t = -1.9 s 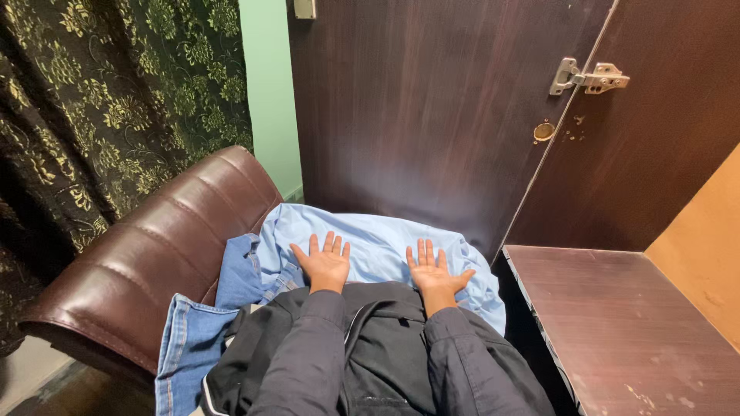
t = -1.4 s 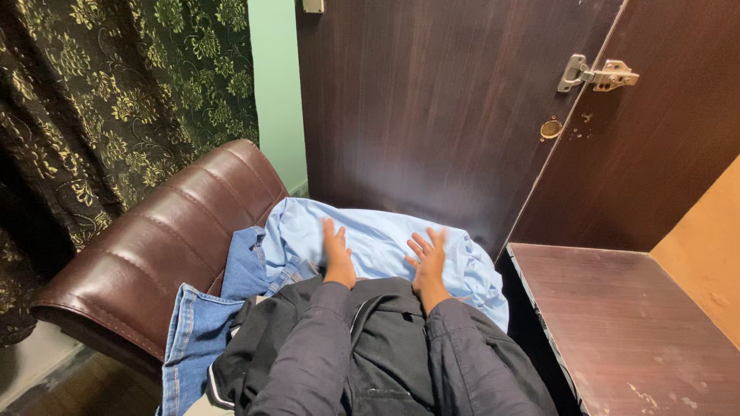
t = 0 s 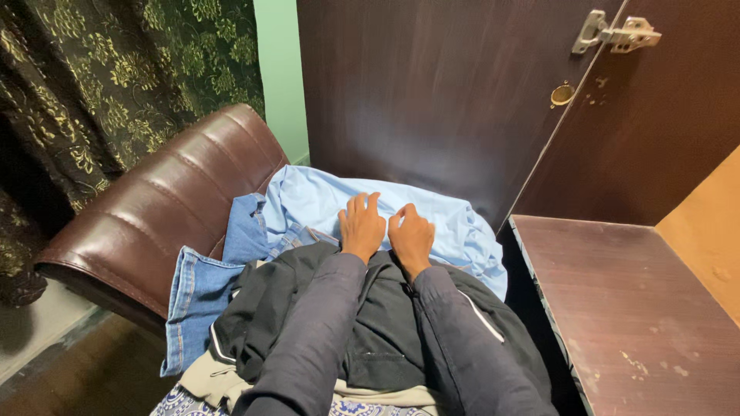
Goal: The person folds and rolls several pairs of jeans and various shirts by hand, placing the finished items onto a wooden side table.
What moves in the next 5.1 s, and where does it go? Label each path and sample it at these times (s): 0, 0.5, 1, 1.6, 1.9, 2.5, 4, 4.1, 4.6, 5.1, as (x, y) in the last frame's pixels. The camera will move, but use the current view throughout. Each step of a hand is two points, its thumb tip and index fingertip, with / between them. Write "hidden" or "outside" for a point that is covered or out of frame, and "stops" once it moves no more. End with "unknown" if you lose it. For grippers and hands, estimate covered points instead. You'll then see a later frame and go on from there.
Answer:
black polo shirt with white trim: (382, 324) (382, 324) (390, 323) (385, 330) (383, 327) (413, 314) (415, 224) (421, 217) (436, 236) (501, 289)
left hand: (377, 216)/(377, 193) (366, 219)/(374, 212) (355, 285)/(355, 250) (374, 309)/(361, 258) (361, 294)/(346, 256) (352, 208)/(347, 208) (270, 61)/(271, 76) (291, 41)/(302, 47) (335, 36)/outside outside
right hand: (397, 220)/(401, 219) (414, 273)/(406, 258) (472, 300)/(465, 289) (446, 314)/(457, 272) (446, 311)/(461, 267) (523, 240)/(522, 243) (625, 112)/(611, 100) (622, 83)/(596, 91) (664, 68)/(666, 27) outside

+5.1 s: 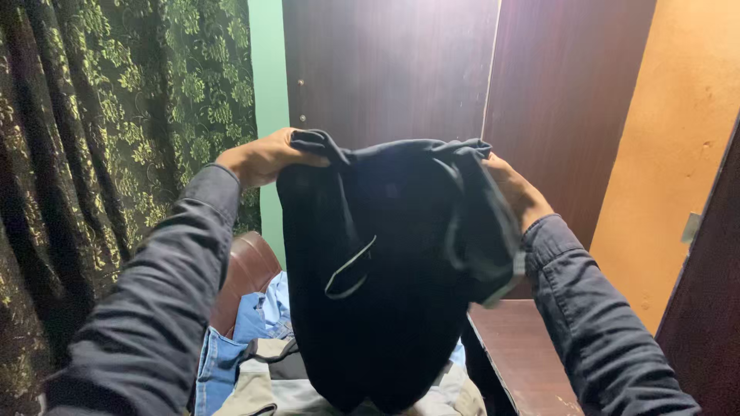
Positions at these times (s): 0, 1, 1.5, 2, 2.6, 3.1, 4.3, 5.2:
black polo shirt with white trim: (384, 268) (389, 268) (425, 267) (481, 220) (394, 299) (375, 335) (367, 356) (373, 336)
left hand: (321, 164)/(332, 157) (414, 156)/(412, 119) (435, 159)/(428, 128) (452, 144)/(460, 138) (360, 227)/(370, 235) (356, 266)/(358, 264) (330, 312)/(351, 309) (346, 308)/(369, 306)
right hand: (475, 155)/(463, 155) (420, 157)/(402, 130) (449, 169)/(464, 160) (461, 115)/(477, 98) (395, 223)/(388, 235) (371, 265)/(370, 288) (376, 318)/(394, 309) (396, 294)/(371, 300)

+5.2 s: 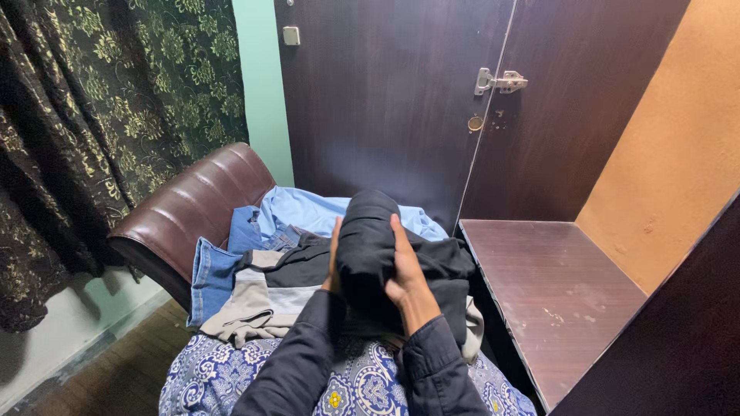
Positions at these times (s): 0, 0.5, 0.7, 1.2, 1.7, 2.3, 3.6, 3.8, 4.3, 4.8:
black polo shirt with white trim: (370, 254) (374, 275) (379, 277) (362, 250) (358, 247) (365, 255) (552, 284) (559, 281) (543, 228) (554, 215)
left hand: (344, 224)/(368, 221) (343, 224)/(357, 215) (361, 225)/(371, 217) (315, 212)/(334, 215) (315, 216)/(327, 201) (336, 199)/(340, 199) (518, 288)/(529, 275) (510, 287)/(534, 273) (458, 239)/(456, 239) (433, 286)/(431, 280)
right hand: (396, 217)/(368, 220) (386, 234)/(394, 245) (373, 252)/(388, 249) (378, 217)/(362, 228) (398, 226)/(369, 237) (367, 240)/(366, 234) (543, 286)/(581, 297) (526, 287)/(567, 274) (530, 226)/(554, 217) (545, 212)/(564, 200)

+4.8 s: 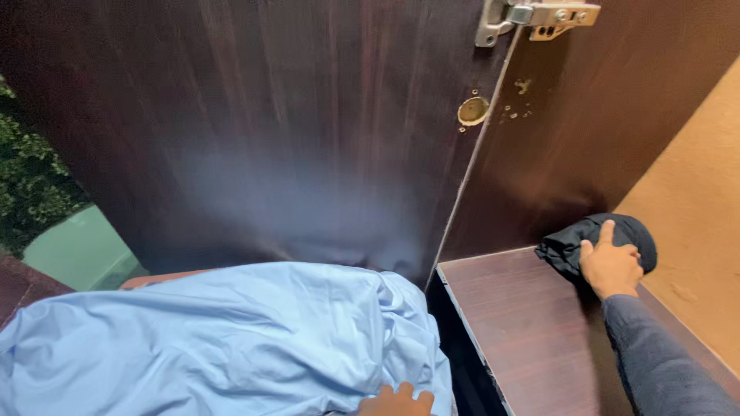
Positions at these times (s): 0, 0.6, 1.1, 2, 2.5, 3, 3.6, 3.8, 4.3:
black polo shirt with white trim: (595, 245) (658, 276) stops
beige, grey and black polo shirt: outside outside outside outside outside outside (279, 386) (269, 387) (257, 407)
left hand: outside/(422, 401) (453, 395)/(427, 387) outside outside outside outside outside unknown
right hand: (582, 242)/(610, 220) (564, 294)/(614, 273) (456, 357)/(445, 350) outside outside outside outside/(602, 398) outside outside/(406, 410)

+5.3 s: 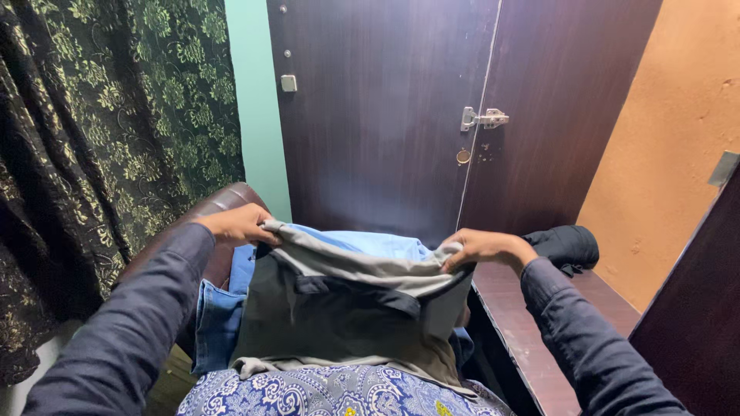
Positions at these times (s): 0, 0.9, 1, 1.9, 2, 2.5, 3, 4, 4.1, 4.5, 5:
beige, grey and black polo shirt: (353, 306) (360, 273) (366, 266) (496, 174) (491, 182) (401, 258) (360, 268) (379, 303) (373, 301) (367, 296) (373, 307)
left hand: (279, 242)/(284, 238) (373, 143)/(358, 141) (387, 131)/(369, 137) (465, 72)/(464, 54) (472, 66)/(482, 72) (377, 150)/(392, 161) (336, 217)/(351, 219) (324, 239)/(346, 245) (331, 240)/(341, 233) (330, 253)/(357, 253) (338, 254)/(362, 257)
right hand: (444, 267)/(437, 262) (386, 135)/(380, 141) (393, 112)/(377, 124) (495, 39)/outside (479, 53)/(492, 10) (388, 149)/(403, 152) (373, 207)/(369, 217) (350, 265)/(349, 277) (356, 266)/(360, 268) (372, 254)/(366, 263) (365, 272)/(380, 281)

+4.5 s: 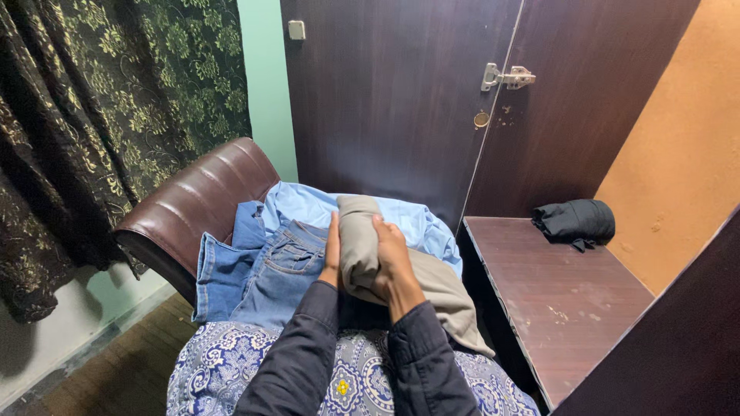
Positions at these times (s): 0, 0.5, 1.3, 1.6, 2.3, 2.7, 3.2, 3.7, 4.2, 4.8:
beige, grey and black polo shirt: (370, 260) (375, 272) (367, 265) (377, 259) (375, 250) (390, 238) (473, 242) (537, 258) (510, 235) (517, 217)
left hand: (334, 213)/(362, 215) (342, 215)/(367, 220) (321, 218)/(351, 213) (343, 212)/(354, 201) (352, 201)/(369, 191) (380, 221)/(380, 200) (463, 230)/(456, 209) (508, 274)/(515, 248) (480, 252)/(487, 226) (461, 230)/(467, 227)
right hand: (378, 218)/(371, 226) (369, 236)/(385, 245) (366, 234)/(382, 233) (373, 231)/(376, 235) (372, 234)/(373, 239) (403, 223)/(384, 225) (479, 233)/(482, 236) (517, 278)/(553, 283) (491, 246)/(508, 236) (504, 222)/(516, 218)

